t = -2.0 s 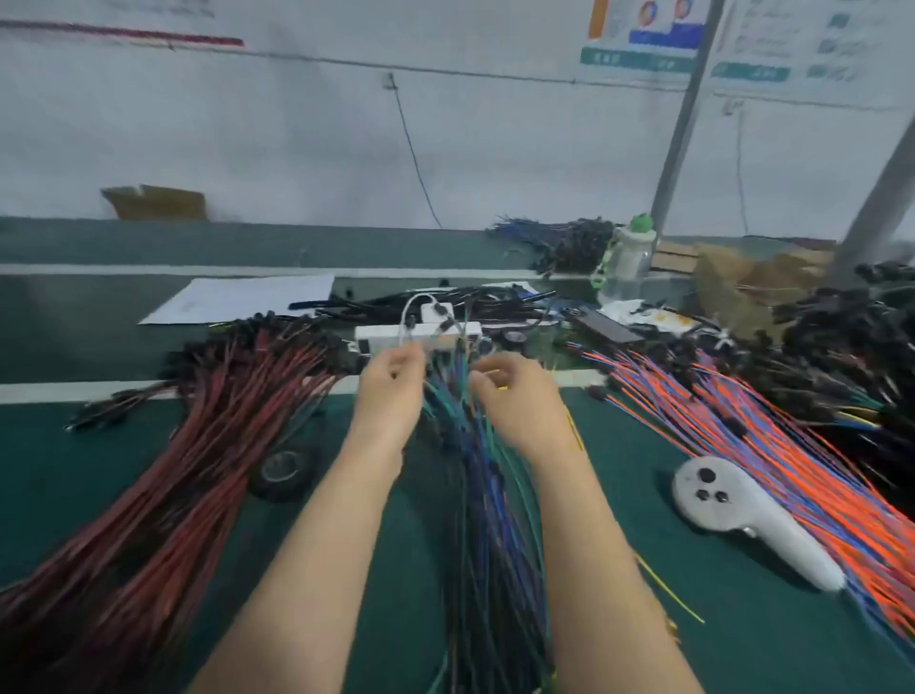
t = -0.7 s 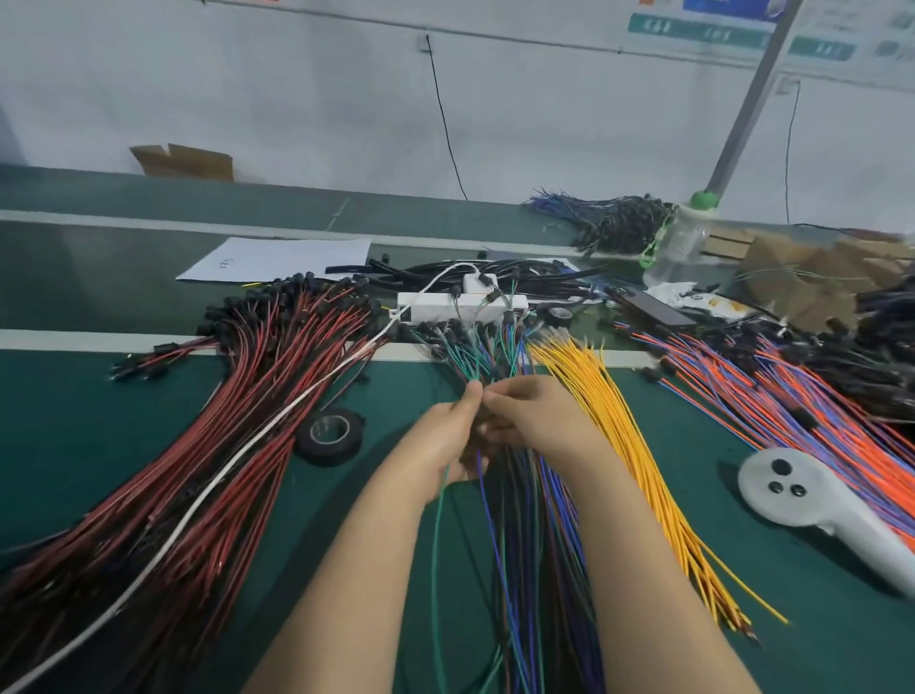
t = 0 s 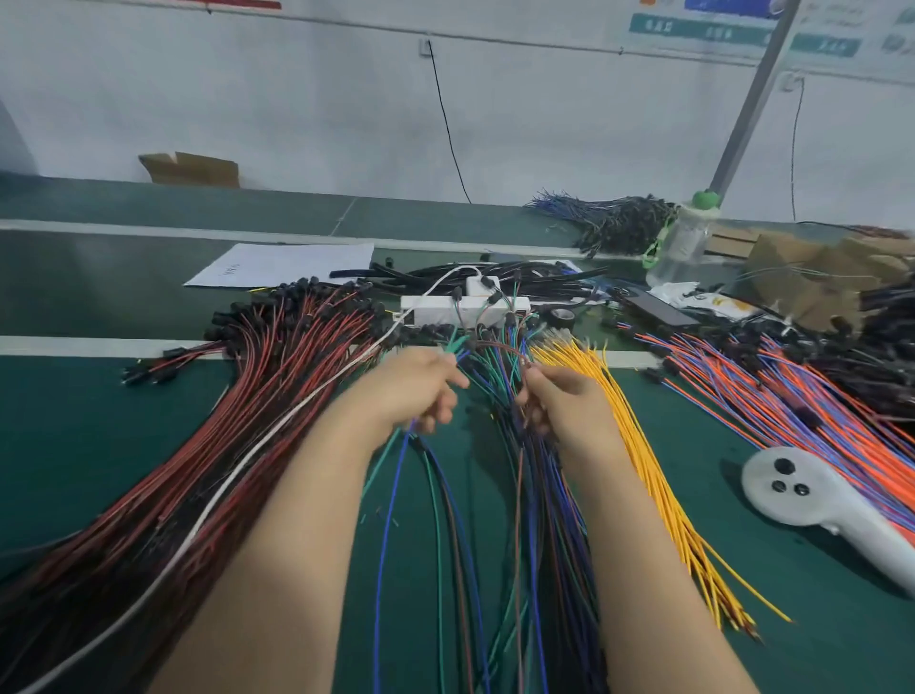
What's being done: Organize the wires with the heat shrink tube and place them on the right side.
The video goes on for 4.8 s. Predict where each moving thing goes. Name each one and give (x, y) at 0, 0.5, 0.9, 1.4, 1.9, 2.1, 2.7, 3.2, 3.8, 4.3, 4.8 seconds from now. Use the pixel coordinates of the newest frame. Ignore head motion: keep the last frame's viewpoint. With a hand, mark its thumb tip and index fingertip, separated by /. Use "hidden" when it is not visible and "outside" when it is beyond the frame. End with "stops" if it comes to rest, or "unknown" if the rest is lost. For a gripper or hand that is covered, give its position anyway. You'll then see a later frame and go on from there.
bunch of multicolored wires: (406, 444) (410, 444) (330, 403) (479, 490) (489, 491) (491, 488) (489, 491) (495, 501) (494, 488) (497, 500) (500, 500)
left hand: (452, 359)/(468, 383) (406, 327)/(420, 332) (361, 196)/(386, 196) (515, 419)/(526, 438) (511, 417)/(533, 432) (516, 422)/(527, 429) (509, 409)/(528, 431) (519, 424)/(527, 447) (506, 411)/(515, 434) (513, 421)/(520, 437) (510, 420)/(518, 434)
right hand: (526, 372)/(518, 376) (488, 381)/(485, 383) (486, 403)/(480, 398) (511, 394)/(506, 416) (527, 397)/(527, 408) (529, 399)/(540, 394) (526, 389)/(526, 407) (527, 384)/(537, 394) (535, 391)/(536, 400) (527, 388)/(531, 415) (532, 394)/(542, 396)

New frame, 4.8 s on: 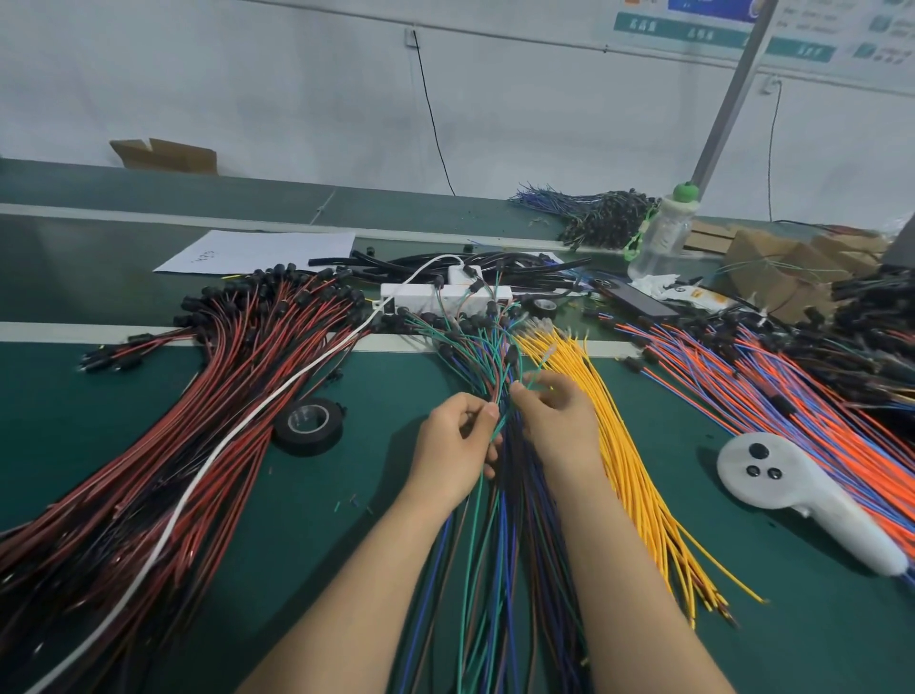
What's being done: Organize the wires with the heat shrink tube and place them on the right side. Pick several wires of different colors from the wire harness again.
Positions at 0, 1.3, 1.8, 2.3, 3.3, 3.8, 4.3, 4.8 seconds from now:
bunch of multicolored wires: (479, 486) hidden hidden (409, 476) (439, 431) (488, 452) (515, 459) (549, 415)
right hand: (512, 380)/(522, 382) (270, 332)/(263, 319) (278, 341)/(297, 344) (354, 194)/(335, 194) (591, 416)/(605, 411) (606, 399)/(607, 413) (577, 338)/(571, 352) (589, 337)/(585, 388)

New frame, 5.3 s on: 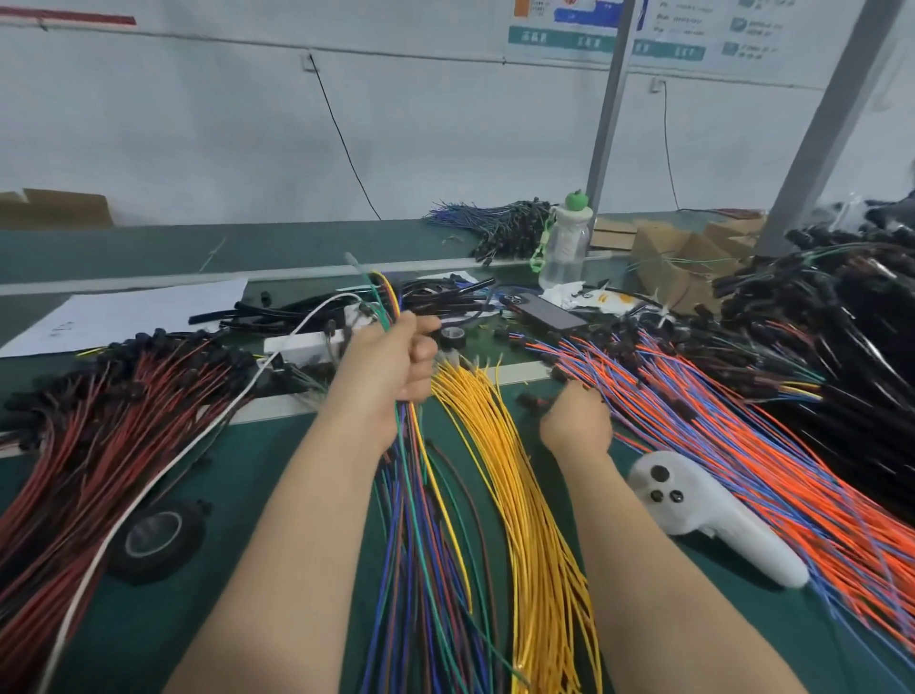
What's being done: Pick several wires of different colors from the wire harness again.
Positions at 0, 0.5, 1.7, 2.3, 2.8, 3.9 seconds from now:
bunch of multicolored wires: (413, 436) (425, 428) (497, 403) (513, 388) (495, 390) (494, 404)
left hand: (410, 313)/(438, 325) (415, 294)/(435, 317) (346, 422)/(379, 441) (391, 462)/(416, 510) (340, 444)/(378, 446) (341, 435)/(375, 432)
right hand: (557, 414)/(571, 396) (471, 251)/(458, 283) (523, 322)/(493, 362) (488, 337)/(460, 377) (440, 348)/(415, 392) (425, 374)/(382, 433)

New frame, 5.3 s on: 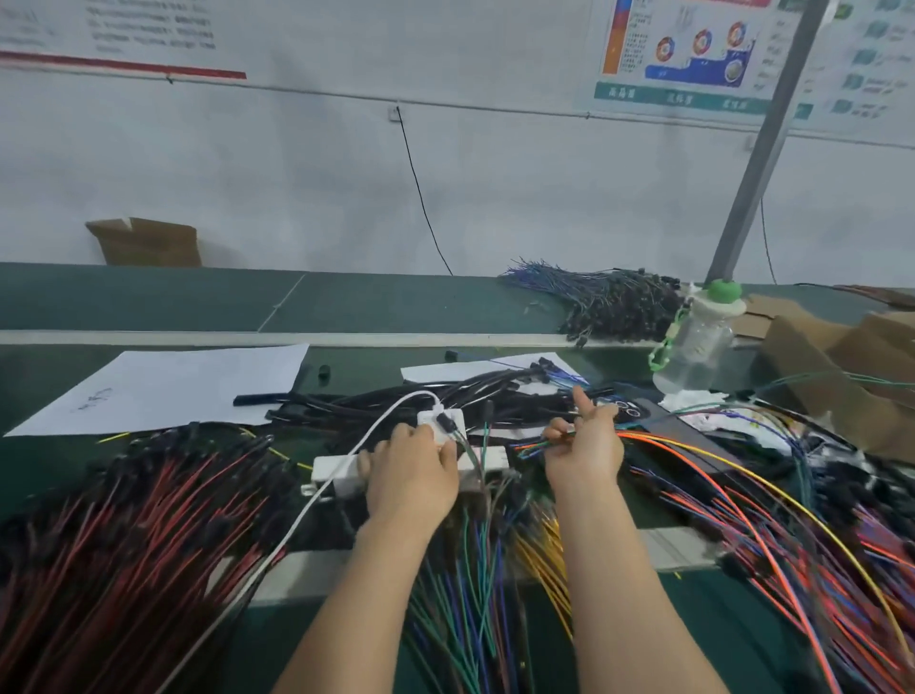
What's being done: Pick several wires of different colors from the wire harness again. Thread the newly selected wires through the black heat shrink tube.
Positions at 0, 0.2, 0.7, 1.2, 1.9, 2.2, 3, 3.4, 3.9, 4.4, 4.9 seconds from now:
bunch of multicolored wires: (672, 446) (648, 431) (831, 440) outside outside outside outside outside outside outside outside
black heat shrink tube: hidden (537, 393) (708, 237) outside outside outside outside outside outside outside outside
left hand: (447, 434)/(431, 435) (442, 427)/(433, 440) (520, 413)/(519, 424) outside outside outside outside outside outside outside outside
right hand: (609, 401)/(568, 388) (579, 390)/(550, 380) (788, 372)/(768, 338) outside/(627, 674) outside outside outside outside outside outside outside

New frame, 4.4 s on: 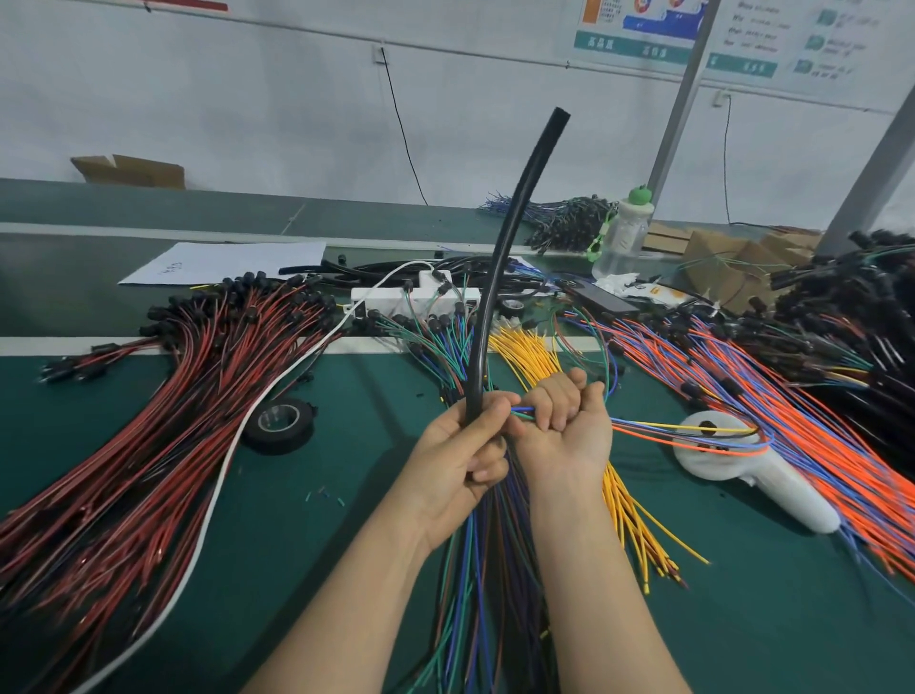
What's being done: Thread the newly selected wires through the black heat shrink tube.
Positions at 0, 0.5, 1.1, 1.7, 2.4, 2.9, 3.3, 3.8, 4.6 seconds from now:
bunch of multicolored wires: (646, 432) (655, 430) (656, 432) (656, 435) (638, 418) (491, 368) (453, 367) (418, 376) (369, 358)
black heat shrink tube: (499, 258) (505, 265) (425, 379) (442, 399) (417, 397) (300, 360) (313, 367) (329, 375) (324, 363)
left hand: (501, 404)/(519, 401) (475, 380)/(498, 389) (458, 373)/(469, 373) (495, 397)/(508, 403) (507, 398)/(518, 394) (412, 354)/(416, 355) (438, 358)/(452, 352) (469, 370)/(482, 370) (421, 349)/(432, 332)
right hand: (591, 373)/(579, 380) (607, 369)/(588, 381) (610, 370)/(595, 384) (627, 374)/(611, 385) (643, 366)/(602, 370) (600, 319)/(593, 341) (535, 319)/(505, 356) (534, 337)/(503, 363) (557, 342)/(525, 355)

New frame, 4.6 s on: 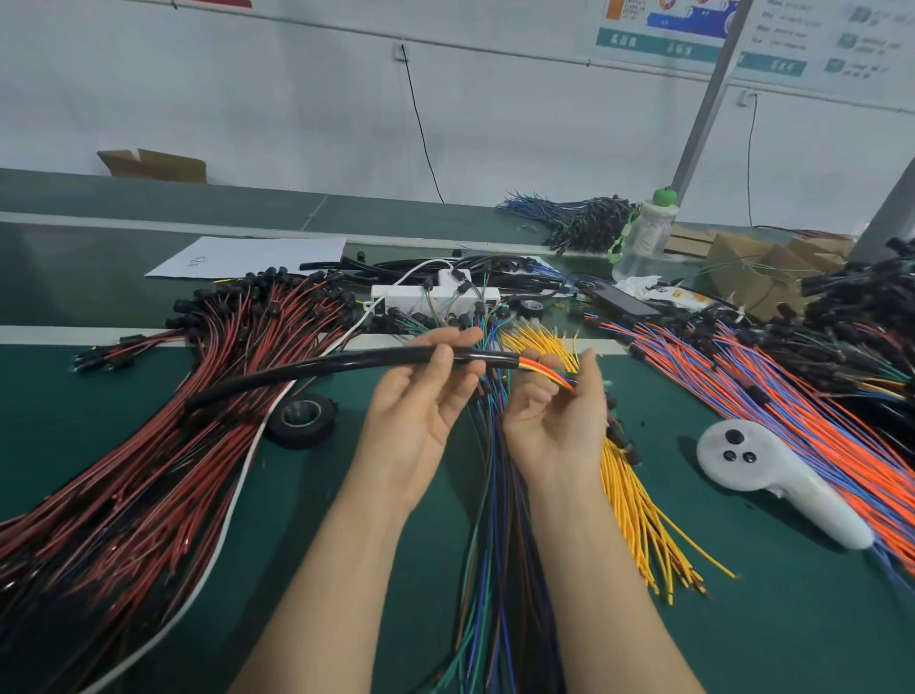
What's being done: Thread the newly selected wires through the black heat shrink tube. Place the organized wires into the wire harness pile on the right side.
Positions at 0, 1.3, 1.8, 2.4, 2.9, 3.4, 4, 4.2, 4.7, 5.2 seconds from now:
bunch of multicolored wires: (393, 356) (355, 368) (346, 384) (415, 359) outside outside outside hidden hidden hidden
black heat shrink tube: (350, 361) (339, 371) (341, 384) (415, 359) outside outside outside hidden hidden hidden
left hand: (446, 349)/(458, 331) (463, 350)/(491, 353) (476, 363)/(506, 365) (517, 369)/(499, 395) outside outside (671, 280)/(685, 281) (460, 319)/(468, 308) (321, 341)/(328, 334) (457, 353)/(480, 371)

